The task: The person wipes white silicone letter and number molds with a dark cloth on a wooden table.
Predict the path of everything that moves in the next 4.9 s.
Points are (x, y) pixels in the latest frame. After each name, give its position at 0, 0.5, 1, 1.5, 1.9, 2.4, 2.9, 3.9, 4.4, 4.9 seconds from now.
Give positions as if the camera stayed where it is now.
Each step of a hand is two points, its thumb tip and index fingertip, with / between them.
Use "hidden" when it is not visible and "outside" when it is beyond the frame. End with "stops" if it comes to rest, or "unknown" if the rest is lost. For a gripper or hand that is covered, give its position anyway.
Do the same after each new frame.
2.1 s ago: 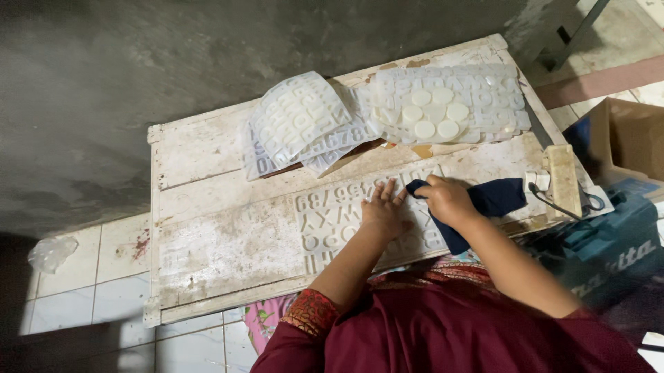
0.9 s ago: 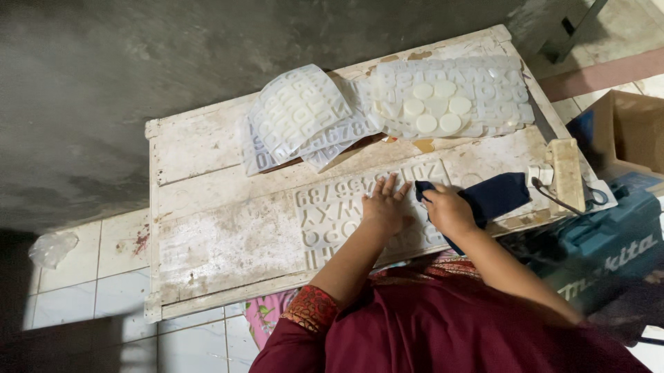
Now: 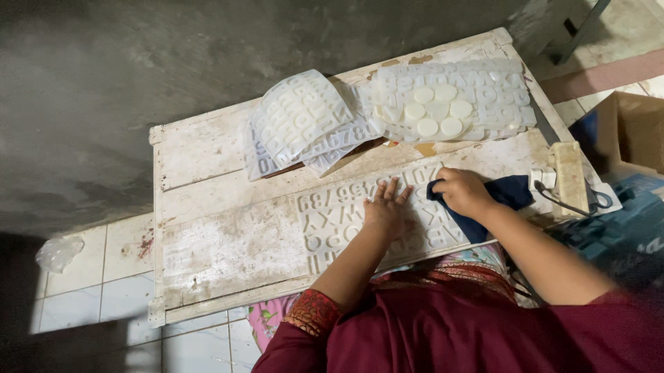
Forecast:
dark navy cloth: (496, 195) (487, 201) (489, 200) (468, 210) (476, 203) (475, 203) (478, 200) (475, 204) (457, 198) (432, 189)
left hand: (414, 224)/(409, 187) (413, 224)/(409, 186) (409, 222)/(387, 188) (404, 230)/(395, 194) (406, 230)/(397, 193) (406, 230)/(396, 192) (410, 228)/(397, 192) (408, 230)/(390, 189) stops
right hand: (443, 186)/(438, 194) (433, 202)/(435, 202) (426, 192)/(433, 182) (406, 206)/(406, 197) (417, 207)/(409, 202) (413, 212)/(410, 212) (419, 204)/(419, 210) (409, 210)/(407, 206) (464, 156)/(470, 164) (430, 185)/(420, 165)

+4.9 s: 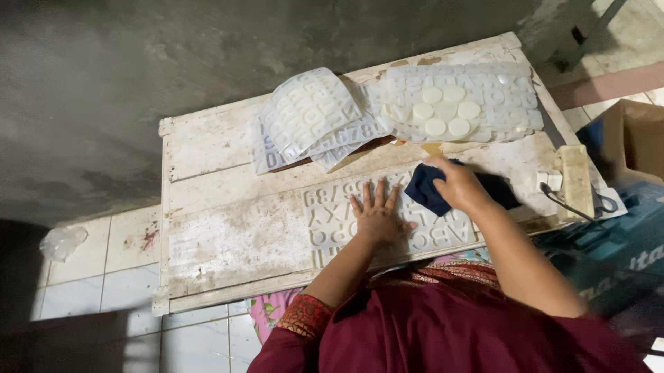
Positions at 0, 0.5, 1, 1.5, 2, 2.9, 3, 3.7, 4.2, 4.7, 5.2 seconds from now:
dark navy cloth: (438, 188) (448, 179) (471, 183) (469, 184) (472, 184) (475, 188) (476, 189) (475, 189) (466, 194) (464, 207) (465, 205)
right hand: (436, 183)/(427, 163) (453, 152)/(448, 155) (418, 196)/(413, 190) (419, 207)/(411, 207) (422, 203)/(425, 208) (426, 197)/(420, 195) (418, 193)/(413, 190) (414, 200)/(414, 195) (396, 203)/(393, 198) (397, 212)/(402, 209) (397, 215)/(398, 199)

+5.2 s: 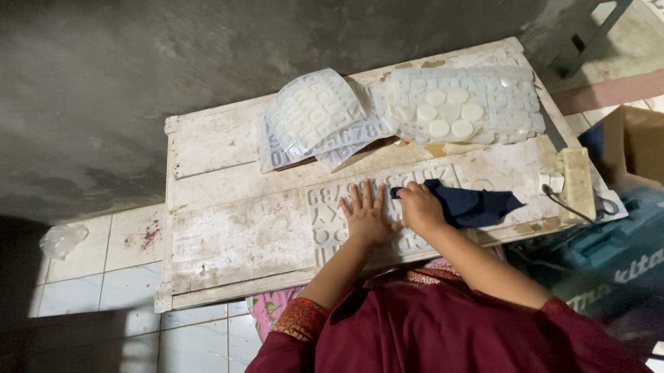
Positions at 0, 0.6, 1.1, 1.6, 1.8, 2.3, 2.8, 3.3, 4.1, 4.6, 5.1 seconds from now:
dark navy cloth: (468, 205) (469, 199) (472, 204) (474, 201) (475, 202) (470, 204) (447, 176) (438, 194) (455, 197) (461, 196) (464, 198)
right hand: (400, 214)/(401, 199) (399, 209)/(404, 213) (401, 216)/(394, 211) (396, 214)/(397, 208) (397, 207)/(397, 200) (403, 183)/(401, 186) (455, 130)/(455, 142) (457, 162)/(465, 148) (397, 188)/(409, 187) (469, 145)/(467, 140) (398, 203)/(398, 202)

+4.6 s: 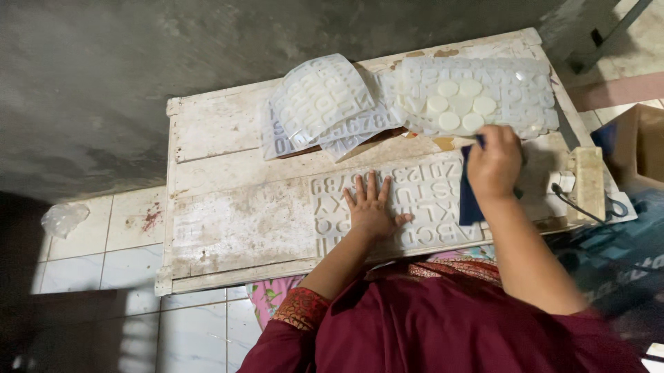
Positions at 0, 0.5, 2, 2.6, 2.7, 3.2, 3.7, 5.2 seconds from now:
dark navy cloth: (470, 192) (472, 194) (471, 197) (469, 211) (470, 214) (469, 214) (448, 204) (463, 180)
right hand: (481, 140)/(480, 135) (404, 196)/(404, 195) (409, 192)/(407, 183) (409, 192)/(415, 193) (407, 193)/(415, 196) (412, 209)/(411, 192) (427, 180)/(430, 170) (426, 197)/(415, 185)

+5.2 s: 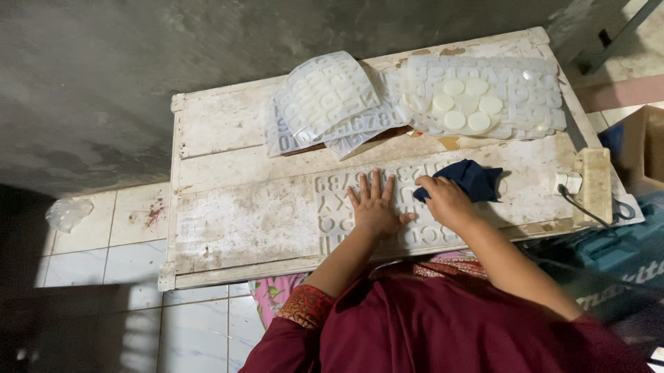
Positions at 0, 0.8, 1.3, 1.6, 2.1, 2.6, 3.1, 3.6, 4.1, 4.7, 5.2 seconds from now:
dark navy cloth: (468, 180) (463, 180) (463, 179) (462, 180) (477, 181) (470, 159) (475, 184) (473, 186) stops
right hand: (430, 197)/(419, 184) (420, 195)/(406, 195) (417, 193)/(404, 193) (413, 192)/(404, 186) (425, 174)/(432, 170) (484, 134)/(493, 149) (420, 188)/(418, 183) (412, 192)/(413, 195) (418, 198)/(416, 198) (414, 190)/(415, 195) (412, 191)/(410, 188)

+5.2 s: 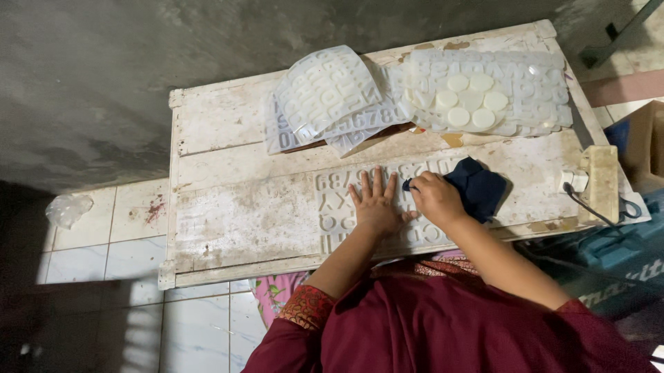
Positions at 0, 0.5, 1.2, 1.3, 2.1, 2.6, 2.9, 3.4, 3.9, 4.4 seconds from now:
dark navy cloth: (474, 186) (472, 182) (470, 186) (471, 183) (473, 186) (461, 185) stops
left hand: (413, 214)/(393, 173) (413, 215)/(393, 173) (409, 216)/(393, 173) (411, 215)/(394, 174) (404, 210)/(385, 171) (394, 214)/(381, 175) stops
right hand: (414, 190)/(412, 186) (405, 191)/(407, 195) (407, 202)/(409, 199) (408, 202)/(407, 201) (409, 188)/(406, 184) (393, 206)/(396, 194) (399, 202)/(401, 201) (401, 200)/(399, 198) (394, 209)/(392, 192) (397, 186)/(394, 180)

